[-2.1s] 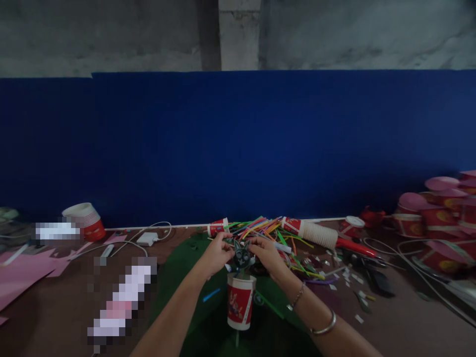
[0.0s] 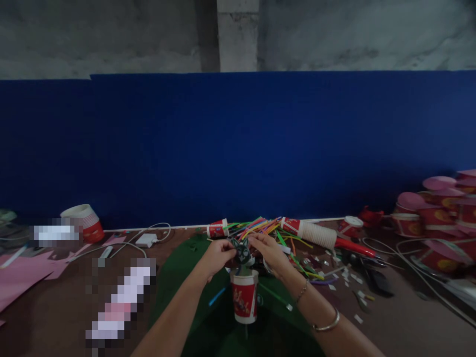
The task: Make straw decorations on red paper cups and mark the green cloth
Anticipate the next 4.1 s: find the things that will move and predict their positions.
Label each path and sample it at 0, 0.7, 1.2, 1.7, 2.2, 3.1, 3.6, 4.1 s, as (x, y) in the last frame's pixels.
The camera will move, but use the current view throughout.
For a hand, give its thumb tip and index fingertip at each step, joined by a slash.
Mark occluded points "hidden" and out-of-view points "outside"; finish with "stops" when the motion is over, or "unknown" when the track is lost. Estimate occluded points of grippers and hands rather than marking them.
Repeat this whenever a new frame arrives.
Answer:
red paper cup with straws and green felt head: (244, 295) (247, 293) (230, 325) (237, 325) (241, 338) (234, 341) stops
small green felt circle: hidden hidden hidden hidden (258, 295) (245, 267) (233, 258) (235, 256)
left hand: (242, 252)/(236, 254) (242, 245)/(235, 250) (221, 269)/(220, 272) (222, 274)/(221, 262) (227, 283)/(226, 267) (241, 268)/(239, 270) (233, 258)/(233, 252) (234, 258)/(235, 253)
right hand: (248, 239)/(246, 243) (249, 239)/(247, 248) (256, 282)/(252, 281) (260, 308)/(257, 288) (263, 301)/(260, 294) (254, 271)/(246, 269) (282, 246)/(279, 242) (268, 248)/(264, 241)

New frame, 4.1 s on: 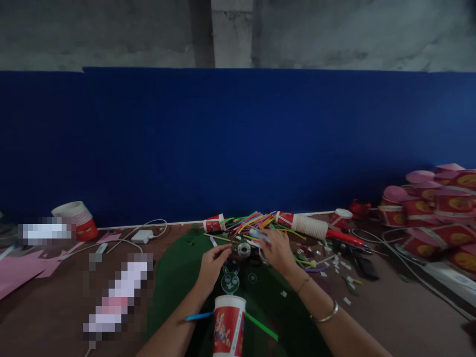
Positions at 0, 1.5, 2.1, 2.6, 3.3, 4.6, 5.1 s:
thin white tape roll: (264, 252) (242, 246) (243, 247) (241, 248) (239, 245) hidden hidden
left hand: (230, 250)/(231, 246) (228, 246)/(228, 248) (237, 258)/(239, 254) (234, 259)/(237, 257) (228, 252)/(228, 252) (227, 249)/(229, 233) (234, 257)/(236, 251)
right hand: (263, 240)/(259, 234) (248, 251)/(246, 253) (245, 258)/(241, 255) (243, 257)/(239, 258) (245, 250)/(242, 253) (238, 263)/(237, 251) (244, 254)/(246, 242)

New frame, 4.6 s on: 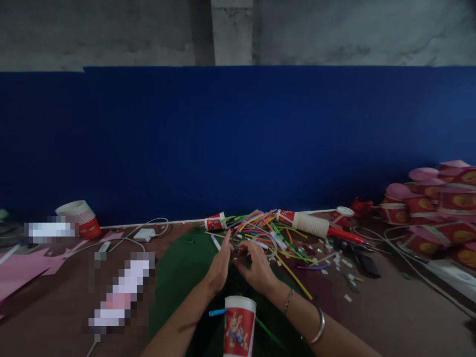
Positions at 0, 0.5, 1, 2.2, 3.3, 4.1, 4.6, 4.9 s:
left hand: (228, 246)/(230, 231) (235, 254)/(237, 248) (234, 253)/(235, 254) (239, 255)/(237, 258) (236, 254)/(236, 257) stops
right hand: (239, 260)/(238, 249) (245, 251)/(246, 240) (243, 250)/(242, 253) (242, 251)/(242, 255) (244, 249)/(243, 250) (242, 253)/(238, 256) (246, 250)/(243, 253) (257, 241)/(255, 244)

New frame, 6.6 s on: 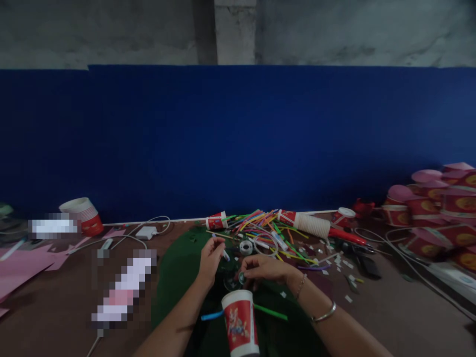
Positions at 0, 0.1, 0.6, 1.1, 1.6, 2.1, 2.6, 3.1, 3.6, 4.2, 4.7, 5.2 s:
red paper cup with straws and green felt head: (240, 320) (242, 321) (235, 275) (232, 257) (237, 276) (238, 291) (239, 292) (239, 295) (239, 296) (239, 300) stops
small green felt circle: (242, 278) (241, 277) (249, 242) (247, 238) (245, 240) (242, 247) (243, 248) (244, 250) (242, 253) stops
left hand: (226, 244)/(224, 244) (226, 244)/(224, 243) (232, 246)/(233, 242) (223, 239)/(225, 234) (234, 247)/(237, 241) (242, 256)/(245, 246) (243, 254)/(244, 249) (244, 255)/(247, 250) (247, 260)/(248, 250) (249, 267)/(246, 254) stops
right hand: (244, 277)/(244, 277) (243, 276)/(245, 276) (252, 241)/(255, 244) (260, 231)/(255, 231) (257, 234)/(254, 239) (243, 246)/(249, 249) (242, 248)/(248, 249) (244, 251)/(249, 251) (246, 254)/(249, 254) (248, 257)/(250, 260) stops

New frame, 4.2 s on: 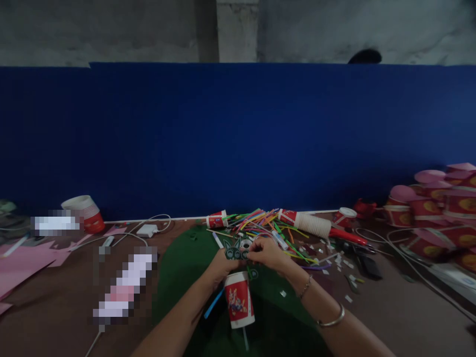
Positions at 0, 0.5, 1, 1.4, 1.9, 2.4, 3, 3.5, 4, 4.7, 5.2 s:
red paper cup with straws and green felt head: (239, 298) (237, 297) (237, 298) (238, 298) (238, 297) (239, 298) (235, 294) (238, 292) (240, 281) (240, 274) (244, 258)
left hand: (249, 266)/(247, 253) (246, 260)/(246, 251) (248, 263)/(246, 254) (248, 263)/(248, 252) (246, 263)/(244, 252) (247, 265)/(248, 249) (239, 251)/(237, 248) (242, 249)/(240, 244) (240, 247)/(238, 246) (231, 238)/(239, 243) (224, 250)/(238, 234)
right hand: (248, 256)/(250, 259) (247, 254)/(249, 258) (245, 255)/(248, 259) (246, 253)/(247, 256) (244, 255)/(248, 257) (243, 255)/(251, 261) (242, 254)/(248, 258) (243, 253)/(243, 257) (247, 246)/(248, 251) (249, 238)/(251, 247) (260, 229)/(255, 231)

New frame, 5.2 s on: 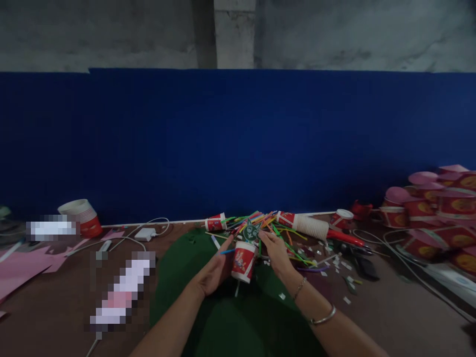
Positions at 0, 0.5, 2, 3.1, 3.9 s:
red paper cup with straws and green felt head: (243, 261) (219, 248) (211, 256) stops
thin white tape roll: hidden (265, 245) (260, 246) (244, 244) (259, 232)
small green felt circle: (253, 275) (253, 275) (239, 259) hidden hidden
left hand: (223, 253)/(237, 237) (221, 242)/(215, 233) (240, 254)/(241, 262) (240, 257)/(244, 255) (234, 252)/(235, 252)
right hand: (259, 231)/(254, 233) (253, 270)/(252, 266) (264, 258)/(264, 257) (248, 257)/(243, 255) (258, 239)/(255, 239)

